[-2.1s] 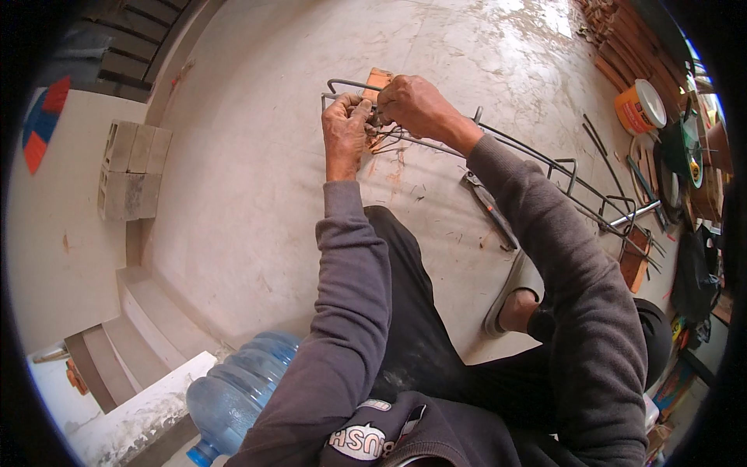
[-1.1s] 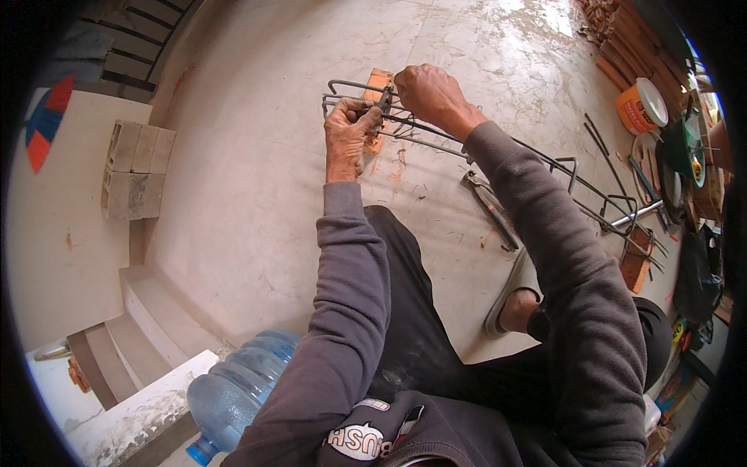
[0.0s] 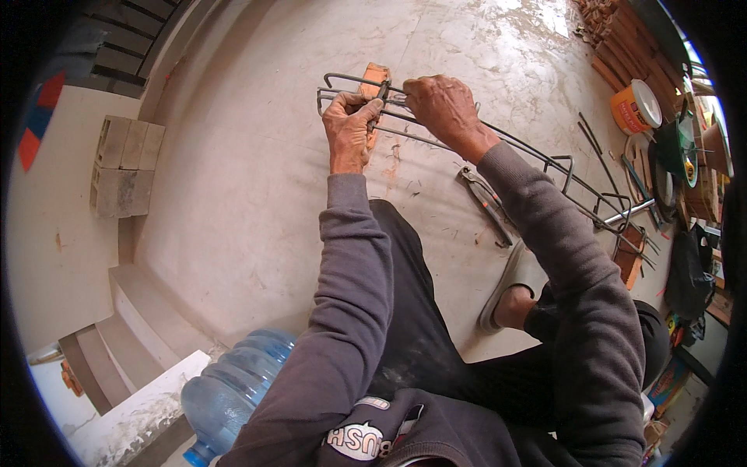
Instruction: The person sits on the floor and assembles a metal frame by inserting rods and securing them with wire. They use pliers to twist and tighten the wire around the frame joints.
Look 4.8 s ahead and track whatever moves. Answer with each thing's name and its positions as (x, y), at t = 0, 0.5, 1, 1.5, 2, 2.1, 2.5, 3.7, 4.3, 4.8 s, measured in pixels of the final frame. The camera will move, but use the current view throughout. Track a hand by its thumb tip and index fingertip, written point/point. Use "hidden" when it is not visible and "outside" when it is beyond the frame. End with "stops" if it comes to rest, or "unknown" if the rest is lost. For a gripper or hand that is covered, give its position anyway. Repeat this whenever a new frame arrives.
bundle of thin tie wire: (400, 100) (385, 116) (393, 123) (391, 122) (400, 109) (402, 108) (401, 111) (383, 132) (378, 140) (385, 150)
right hand: (412, 95)/(414, 98) (393, 96)/(398, 97) (402, 104)/(400, 103) (415, 109)/(417, 111) (413, 151)/(399, 134) (411, 151)/(397, 125) (410, 146)/(401, 120) (385, 139)/(387, 127) (389, 137)/(381, 118) (392, 121)/(381, 123)

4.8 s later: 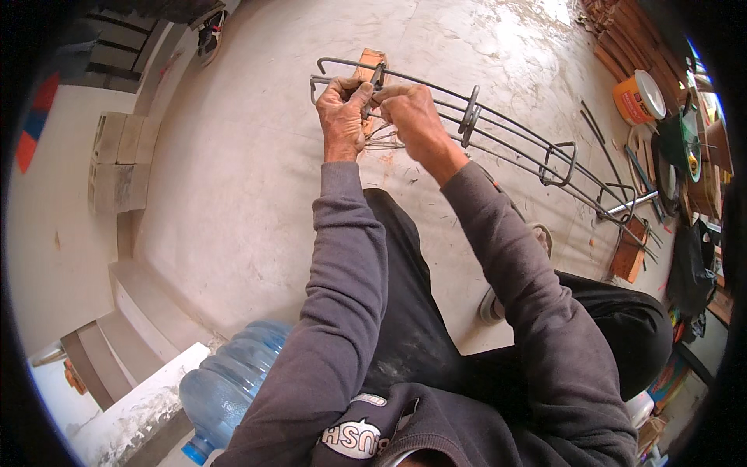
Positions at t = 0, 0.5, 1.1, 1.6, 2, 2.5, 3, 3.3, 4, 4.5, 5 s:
long-handled pincer pliers: (504, 196) (504, 196) (504, 196) (504, 196) (504, 196) (504, 196) (504, 196) (504, 196) (504, 196) (485, 190) (486, 184)
bundle of thin tie wire: (381, 135) (382, 129) (388, 121) (392, 122) (392, 119) (393, 116) (427, 100) (427, 121) (362, 71) (350, 82) (344, 87)
right hand: (388, 106)/(377, 108) (389, 97)/(380, 92) (379, 43)/(366, 45) (379, 71)/(384, 74) (379, 78)/(391, 80) (386, 77)/(393, 83) (406, 68)/(414, 65) (422, 108)/(419, 110) (394, 56)/(400, 70) (508, 207)/(504, 177) (501, 208)/(501, 188)

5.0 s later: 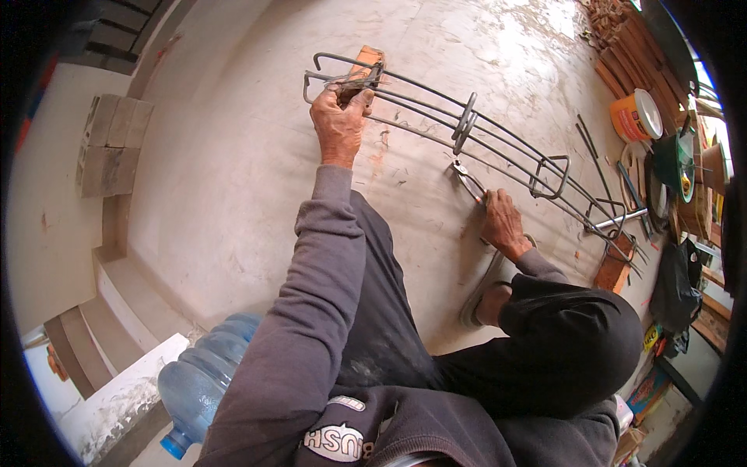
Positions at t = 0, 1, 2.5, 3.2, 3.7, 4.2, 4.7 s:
long-handled pincer pliers: (479, 190) (489, 68) (426, 43) (428, 44) (429, 44) (441, 59) (453, 87)
bundle of thin tie wire: (344, 81) (389, 68) (388, 72) (391, 70) (392, 68) (393, 69) (411, 55)
left hand: (376, 89)/(370, 85) (384, 88)/(378, 81) (395, 91)/(382, 80) stops
right hand: (492, 215)/(493, 195) (540, 97)/(505, 60) (449, 42)/(406, 13) (431, 35)/(418, 21) (427, 40)/(425, 26) (448, 57)/(445, 50) (470, 109)/(473, 100)

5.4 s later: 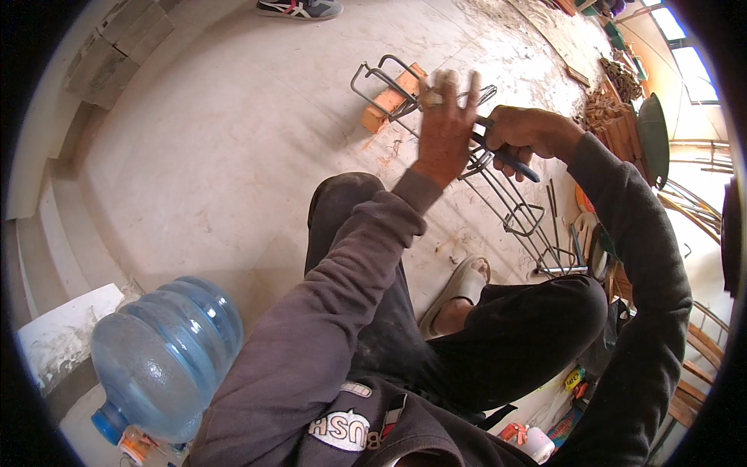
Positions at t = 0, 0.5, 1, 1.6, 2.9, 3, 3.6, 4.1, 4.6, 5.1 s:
long-handled pincer pliers: (481, 131) (483, 122) (477, 107) (480, 109) (466, 141) (466, 141) (469, 145) (475, 142) (481, 127) (482, 115)
bundle of thin tie wire: (484, 93) hidden hidden (451, 114) (454, 152) (454, 152) (436, 147) (448, 149) (452, 132) (456, 117)
left hand: (471, 119)/(470, 73) (486, 120)/(486, 89) (412, 98)/(403, 83) (414, 90)/(415, 107) (413, 90)/(417, 104) (413, 90)/(417, 104) (414, 96)/(406, 106) (471, 143)/(457, 81) (470, 133)/(477, 105) (431, 156)/(421, 102)
right hand: (493, 143)/(494, 147) (503, 131)/(502, 111) (506, 108)/(502, 87) (506, 117)/(506, 105) (494, 178)/(493, 170) (495, 177)/(493, 170) (491, 161)/(471, 182) (498, 147)/(487, 174) (511, 148)/(506, 112) (520, 118)/(514, 105)

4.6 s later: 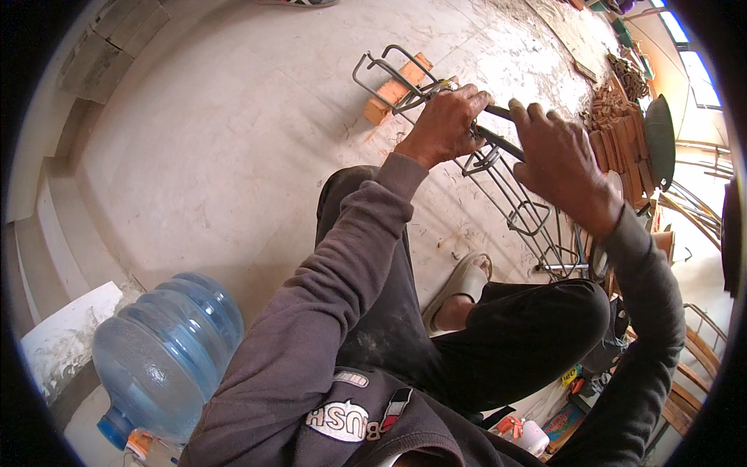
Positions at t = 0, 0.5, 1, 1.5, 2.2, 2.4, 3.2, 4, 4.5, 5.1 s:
long-handled pincer pliers: (494, 125) (496, 113) (492, 118) (492, 117) (492, 127) (493, 130) (500, 112) (510, 113) stops
bundle of thin tie wire: (464, 129) (469, 113) (465, 116) (459, 102) (482, 93) (493, 94) hidden hidden hidden hidden
left hand: (482, 130)/(490, 102) (441, 153)/(431, 96) (427, 88)/(425, 98) (426, 88)/(429, 93) (419, 105)/(413, 88) (483, 131)/(471, 74) (499, 118)/(503, 88) (522, 144)/(511, 81) (511, 122)/(508, 90) (502, 113)/(502, 83)
right hand: (525, 149)/(522, 112) (536, 119)/(530, 105) (529, 126)/(529, 113) (524, 135)/(524, 124) (519, 144)/(526, 164) (522, 148)/(529, 161) (524, 123)/(519, 100) (533, 126)/(538, 134) (531, 131)/(540, 123) (530, 113)/(523, 89)

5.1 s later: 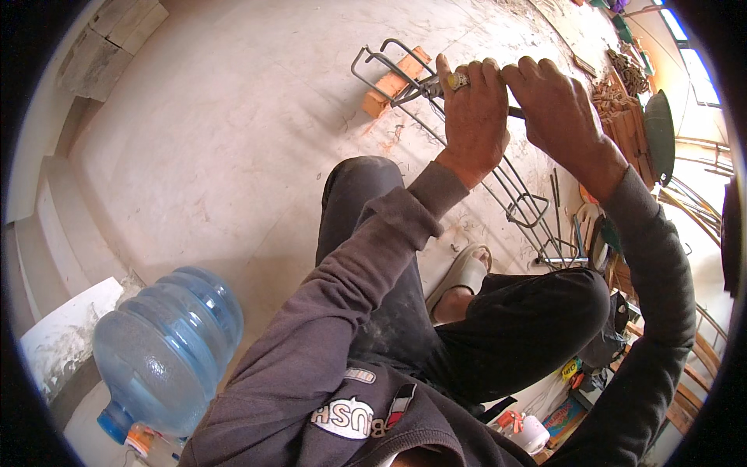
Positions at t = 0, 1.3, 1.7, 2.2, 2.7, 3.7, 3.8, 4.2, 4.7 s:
long-handled pincer pliers: (508, 102) (509, 130) (482, 142) (493, 202) (481, 214) (444, 222) (443, 222) (455, 221) (502, 243)
bundle of thin tie wire: hidden hidden (457, 160) (468, 207) (452, 215) (440, 185) (439, 185) (459, 153) (508, 212)
left hand: (495, 103)/(494, 73) (510, 122)/(515, 80) (523, 156)/(537, 127) (484, 177)/(450, 160) (454, 194)/(445, 198) (446, 166)/(442, 170) (448, 169)/(449, 174) (464, 133)/(463, 136) (516, 207)/(507, 214)
right hand: (522, 103)/(515, 79) (527, 154)/(524, 164) (544, 188)/(532, 203) (524, 251)/(496, 247) (506, 263)/(482, 231) (458, 248)/(458, 228) (458, 249)/(457, 232) (464, 249)/(466, 234) (509, 231)/(506, 231)

